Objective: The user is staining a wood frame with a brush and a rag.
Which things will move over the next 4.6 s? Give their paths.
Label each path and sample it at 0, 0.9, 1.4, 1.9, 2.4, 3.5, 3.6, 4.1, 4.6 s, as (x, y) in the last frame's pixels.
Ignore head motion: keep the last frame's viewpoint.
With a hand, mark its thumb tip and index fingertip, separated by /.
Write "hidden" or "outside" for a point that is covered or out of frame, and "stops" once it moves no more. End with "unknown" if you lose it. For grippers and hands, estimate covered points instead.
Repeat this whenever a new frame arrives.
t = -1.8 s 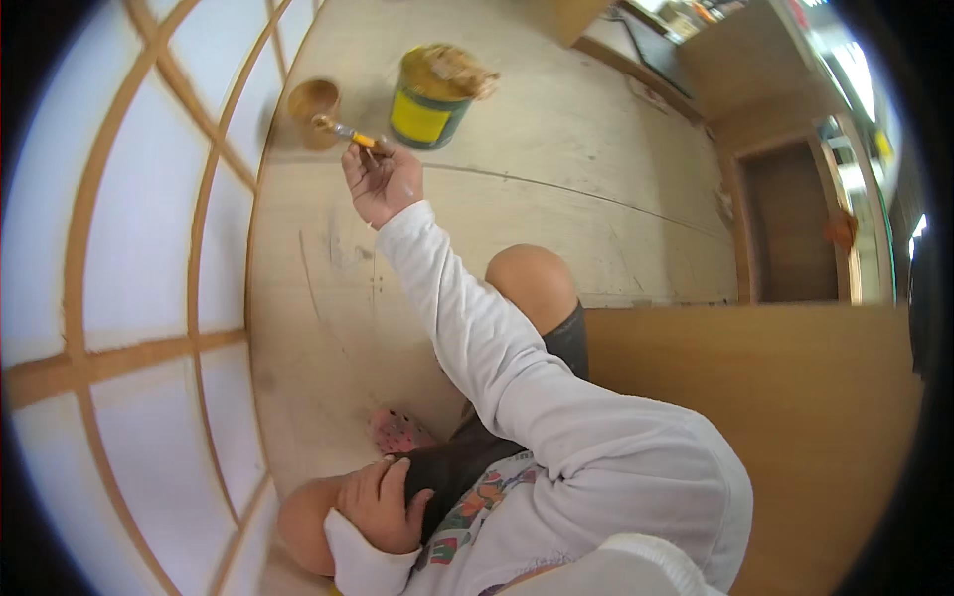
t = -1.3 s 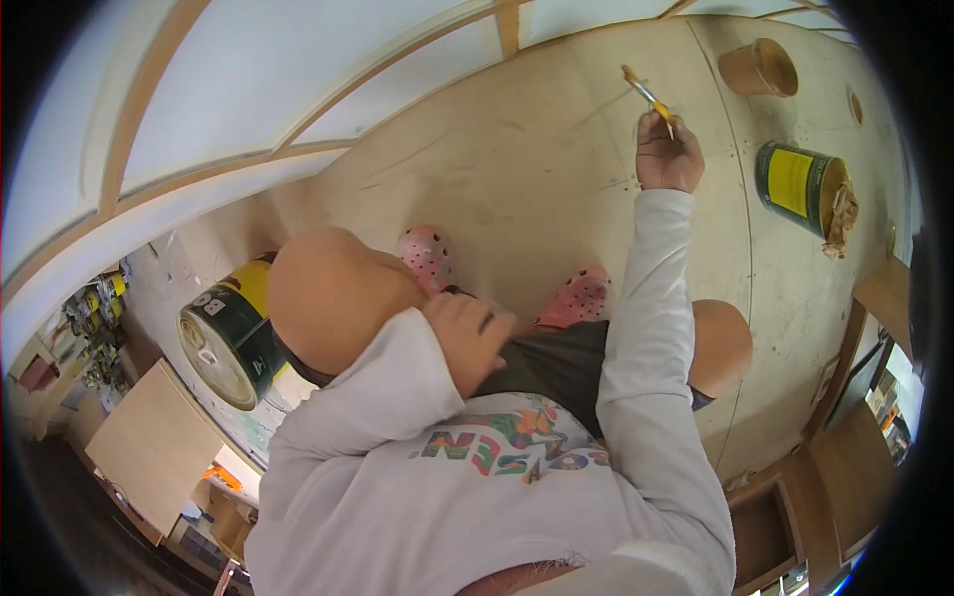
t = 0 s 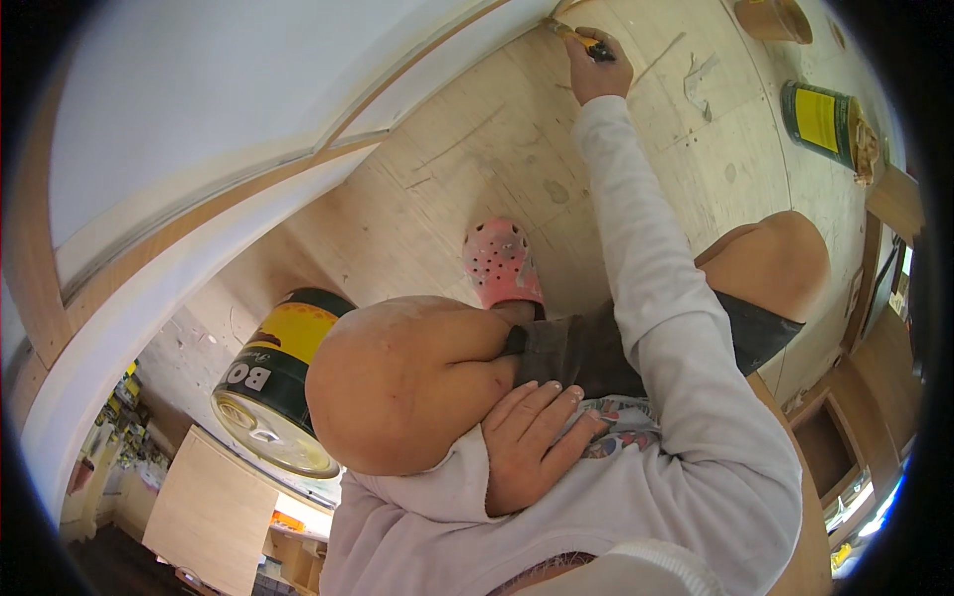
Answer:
yellow-handled paintbrush: (583, 40) (578, 40) (546, 53) (560, 45) (553, 48) (513, 78) (492, 95) (495, 89) (523, 65)
right hand: (567, 36)/(577, 30) (561, 30)/(573, 26) (529, 49)/(539, 40) (546, 37)/(559, 29) (537, 42)/(547, 29) (498, 65)/(509, 55) (478, 85)/(487, 74) (483, 79)/(491, 67) (499, 66)/(508, 60)

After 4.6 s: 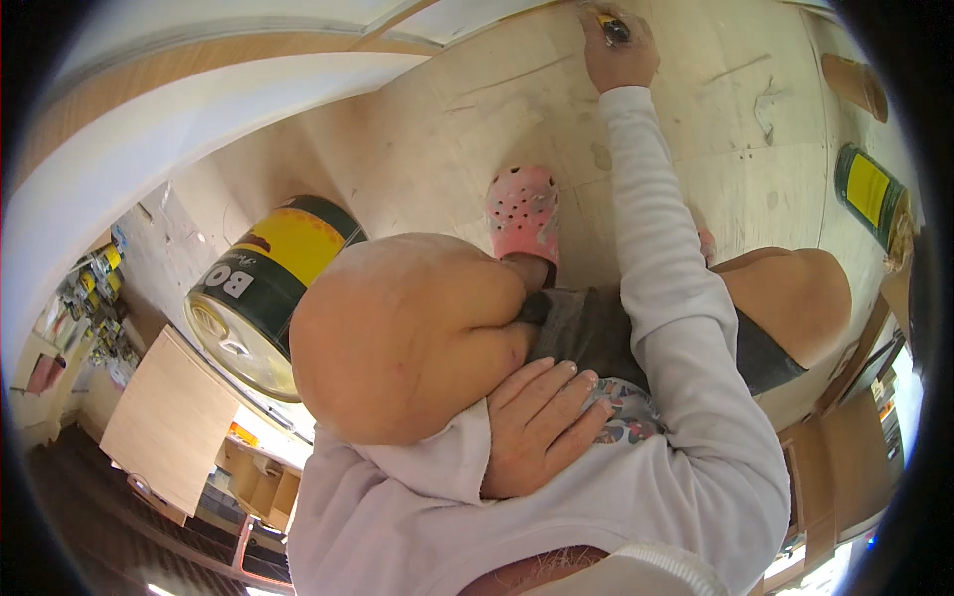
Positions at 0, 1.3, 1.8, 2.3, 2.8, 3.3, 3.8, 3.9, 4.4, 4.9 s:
yellow-handled paintbrush: (608, 22) (528, 50) (482, 61) (491, 54) (475, 60) (475, 65) (483, 49) (485, 48) (507, 44) (573, 64)
left hand: (581, 432)/(605, 402) (579, 440)/(600, 409) (572, 436)/(594, 406) (576, 433)/(596, 404) (573, 437)/(593, 407) (571, 440)/(592, 408) (586, 439)/(596, 409) (586, 440)/(597, 411) (583, 445)/(593, 413) (595, 447)/(609, 349)
right hand: (582, 16)/(593, 12) (508, 38)/(514, 30) (466, 64)/(473, 51) (466, 54)/(475, 44) (455, 62)/(460, 48) (457, 69)/(461, 55) (464, 59)/(469, 44) (472, 55)/(480, 39) (486, 46)/(496, 35) (547, 68)/(566, 44)

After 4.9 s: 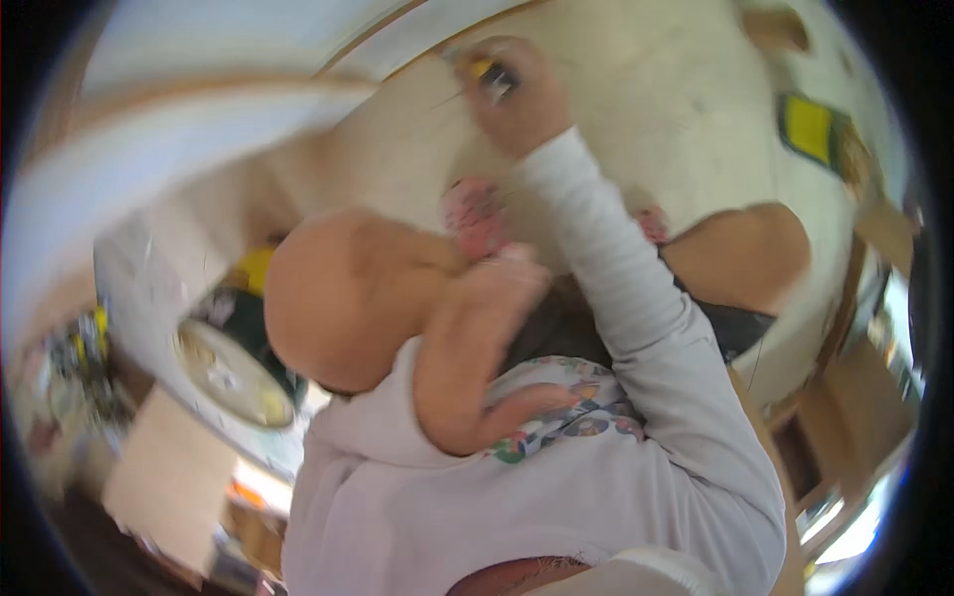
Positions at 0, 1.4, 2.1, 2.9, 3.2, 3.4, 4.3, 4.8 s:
yellow-handled paintbrush: (483, 70) (659, 240) (437, 406) (408, 423) (389, 426) (383, 427) (625, 248) (687, 281)
stained rag: (856, 158) hidden (574, 27) (437, 91) (406, 112) (388, 132) (849, 152) (837, 113)
left hand: (554, 387)/(537, 280) (642, 273)/(674, 227) (427, 443)/(457, 390) (425, 458)/(439, 409) (412, 456)/(419, 410) (402, 458)/(409, 410) (636, 271)/(638, 237) (690, 307)/(675, 288)

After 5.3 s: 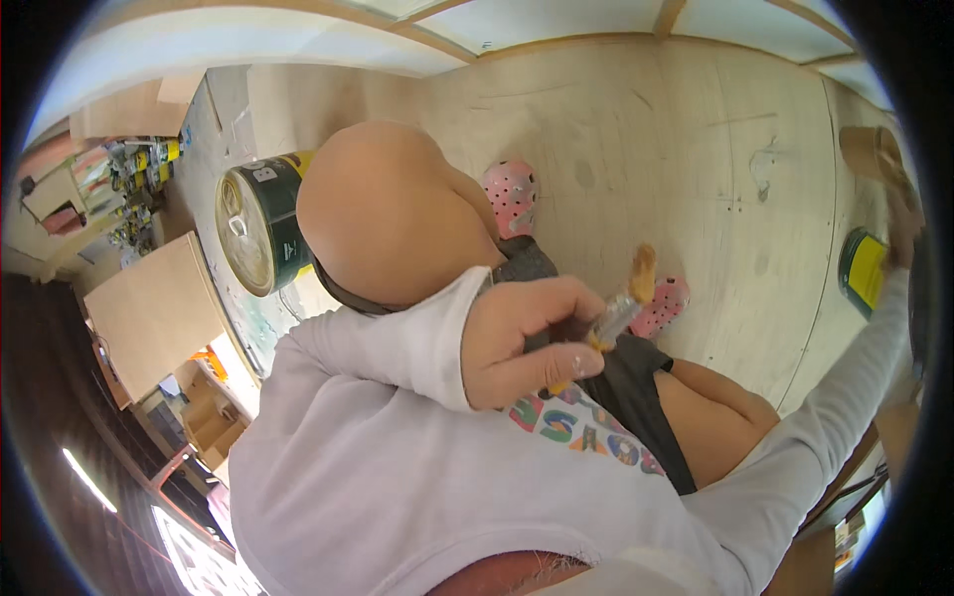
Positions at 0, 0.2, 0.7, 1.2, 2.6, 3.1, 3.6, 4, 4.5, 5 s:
yellow-handled paintbrush: (602, 334) (551, 333) (371, 298) (360, 290) (559, 156) (537, 168) (517, 178) (625, 171) (777, 61) hidden
stained rag: (899, 201) (683, 99) (493, 98) (488, 93) (902, 332) stops
brown plastic stain cup: (869, 152) (869, 152) (869, 152) (869, 152) (865, 148) (865, 150) (842, 135) (808, 117) (818, 125) (818, 125)
left hand: (580, 358)/(590, 335) (521, 367)/(543, 341) (355, 322)/(389, 299) (343, 315)/(374, 296) (567, 162)/(574, 156) (540, 177)/(548, 170) (513, 188)/(529, 177) (619, 188)/(627, 174) (807, 57)/(773, 49) (837, 82)/(819, 87)
right hand: (872, 151)/(870, 137) (679, 83)/(673, 70) (483, 72)/(496, 71) (485, 66)/(488, 69) (891, 167)/(887, 169) (882, 171)/(883, 174) (870, 156)/(870, 159) (838, 143)/(850, 158) (814, 89)/(829, 62) unknown

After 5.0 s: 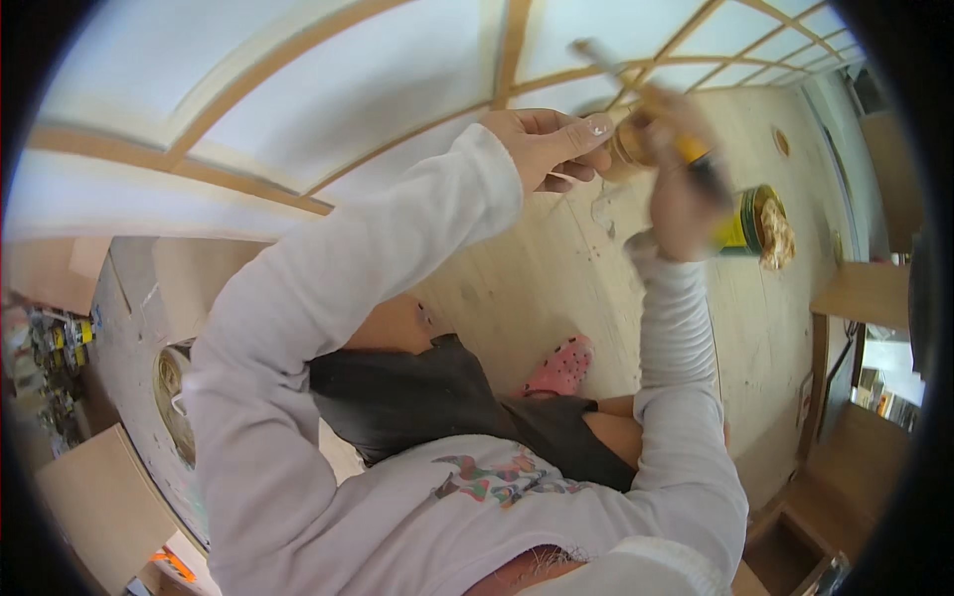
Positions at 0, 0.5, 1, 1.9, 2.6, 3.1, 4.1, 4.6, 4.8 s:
yellow-handled paintbrush: (663, 125) (672, 129) (678, 133) (714, 158) (677, 57) (661, 50) (658, 55) (565, 68) (631, 59)
left hand: (601, 130)/(597, 138) (463, 375)/(494, 324) (429, 365)/(457, 310) (419, 388)/(448, 347) (440, 453)/(443, 429) (425, 444)/(428, 428) (431, 445)/(432, 426) (441, 450)/(444, 429) (439, 451)/(445, 428)
right hand: (654, 128)/(658, 106) (664, 127)/(675, 123) (666, 131)/(675, 128) (713, 150)/(717, 149) (663, 52)/(676, 53) (645, 48)/(665, 48) (643, 53)/(658, 53) (554, 72)/(571, 65) (619, 56)/(629, 56)

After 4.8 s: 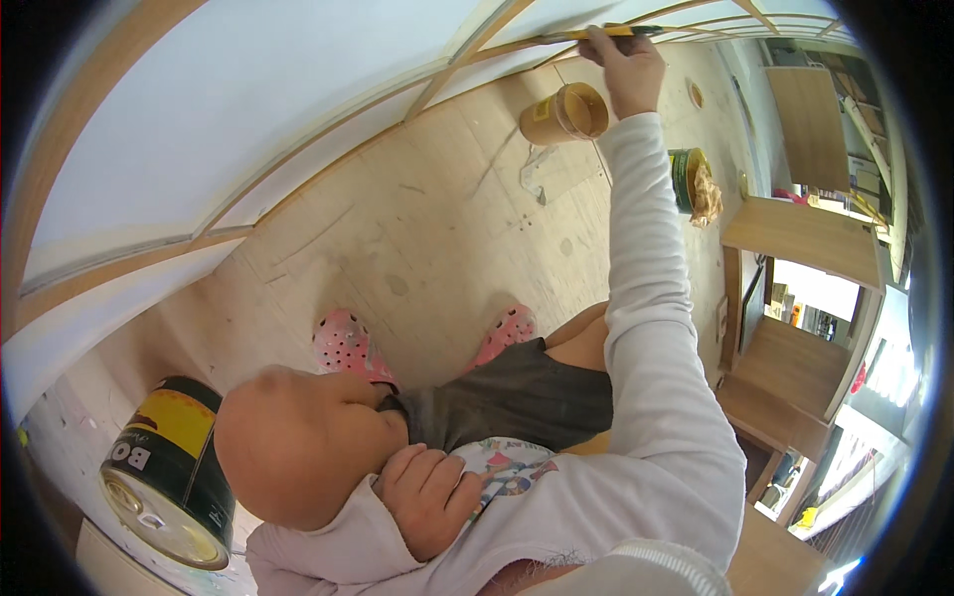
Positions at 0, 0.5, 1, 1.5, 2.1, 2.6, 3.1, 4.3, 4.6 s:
yellow-handled paintbrush: (604, 31) (659, 37) (634, 28) (554, 58) (611, 100) (629, 102) (645, 127) (527, 212) (581, 195)
left hand: (472, 501)/(472, 480) (469, 495)/(469, 477) (476, 491)/(474, 468) (477, 494)/(479, 471) (480, 494)/(475, 472) (491, 492)/(486, 468) (500, 492)/(493, 465) (445, 493)/(450, 469) (451, 495)/(456, 469)
right hand: (593, 27)/(600, 26) (648, 29)/(655, 35) (619, 22)/(637, 27) (542, 60)/(556, 43) (600, 98)/(609, 94) (618, 99)/(623, 96) (643, 122)/(644, 122) (521, 253)/(538, 192) (542, 187)/(589, 176)

